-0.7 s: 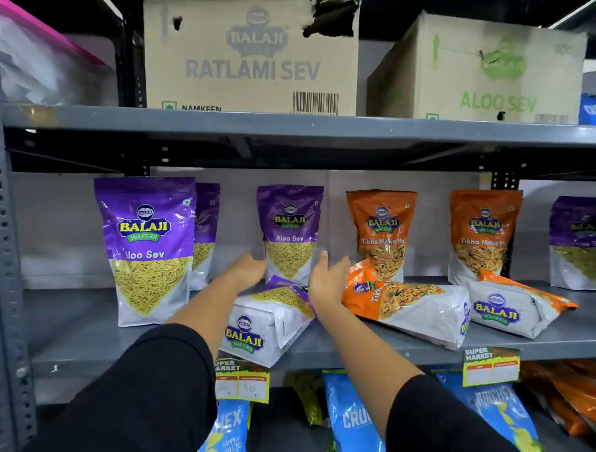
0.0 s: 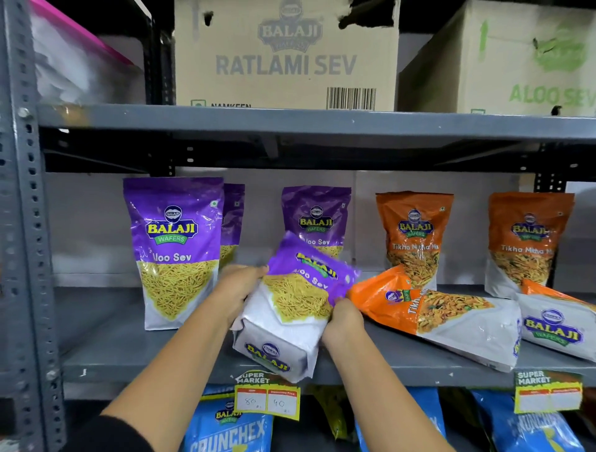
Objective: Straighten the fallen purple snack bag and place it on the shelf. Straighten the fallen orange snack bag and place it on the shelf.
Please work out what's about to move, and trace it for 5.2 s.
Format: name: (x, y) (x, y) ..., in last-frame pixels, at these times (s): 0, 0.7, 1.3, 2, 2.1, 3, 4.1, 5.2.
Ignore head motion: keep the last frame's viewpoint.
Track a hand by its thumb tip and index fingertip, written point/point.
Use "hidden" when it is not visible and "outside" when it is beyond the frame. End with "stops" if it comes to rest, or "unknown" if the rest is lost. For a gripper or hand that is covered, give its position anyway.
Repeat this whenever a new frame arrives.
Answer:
purple Aloo Sev snack bag: (293, 303) (290, 255) stops
orange Tikha Mitha Mix snack bag: (440, 317) (440, 317) (440, 317) (446, 304) (463, 292) (439, 264) stops
orange Tikha Mitha Mix snack bag: (561, 320) (561, 320) (561, 320) (561, 320) (561, 320) (561, 320) (561, 296) (542, 264)
left hand: (277, 268)/(270, 273) (246, 258)/(248, 256) (252, 282)/(246, 280) (379, 260)/(377, 259) (396, 232)/(398, 236) (398, 195)/(397, 200) (530, 270)/(543, 284) (527, 296)/(532, 310)
right hand: (327, 300)/(320, 293) (336, 238)/(319, 237) (357, 241)/(347, 252) (461, 278)/(463, 290) (483, 290)/(475, 284) (449, 317)/(436, 296) outside outside/(587, 300)

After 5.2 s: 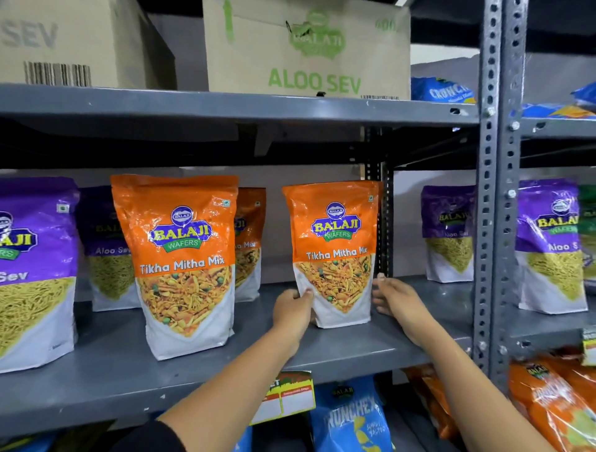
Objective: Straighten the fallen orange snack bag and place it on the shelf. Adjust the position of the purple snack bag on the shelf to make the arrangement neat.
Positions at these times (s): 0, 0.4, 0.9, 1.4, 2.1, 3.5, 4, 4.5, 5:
purple Aloo Sev snack bag: (28, 275) (28, 275) (28, 275) (28, 275) (28, 275) (64, 271) (57, 270) stops
orange Tikha Mitha Mix snack bag: (181, 266) (181, 266) (181, 266) (217, 260) (222, 261) (222, 261) (222, 261) (223, 261) (214, 260)
orange Tikha Mitha Mix snack bag: (335, 253) (355, 251) stops
left hand: (308, 289)/(307, 304) (331, 286)/(331, 292) (182, 299)/(143, 283) (206, 306)/(187, 286) (12, 306)/outside (8, 220)/(1, 217) outside (94, 316)/(2, 285) (101, 318)/(7, 286)
right hand: (380, 278)/(369, 286) (387, 281)/(382, 284) (277, 284)/(271, 284) (242, 293)/(245, 291) (200, 290)/(190, 283) (45, 352)/(94, 306) (52, 343)/(118, 296) (211, 338)/(249, 282) (206, 315)/(254, 273)

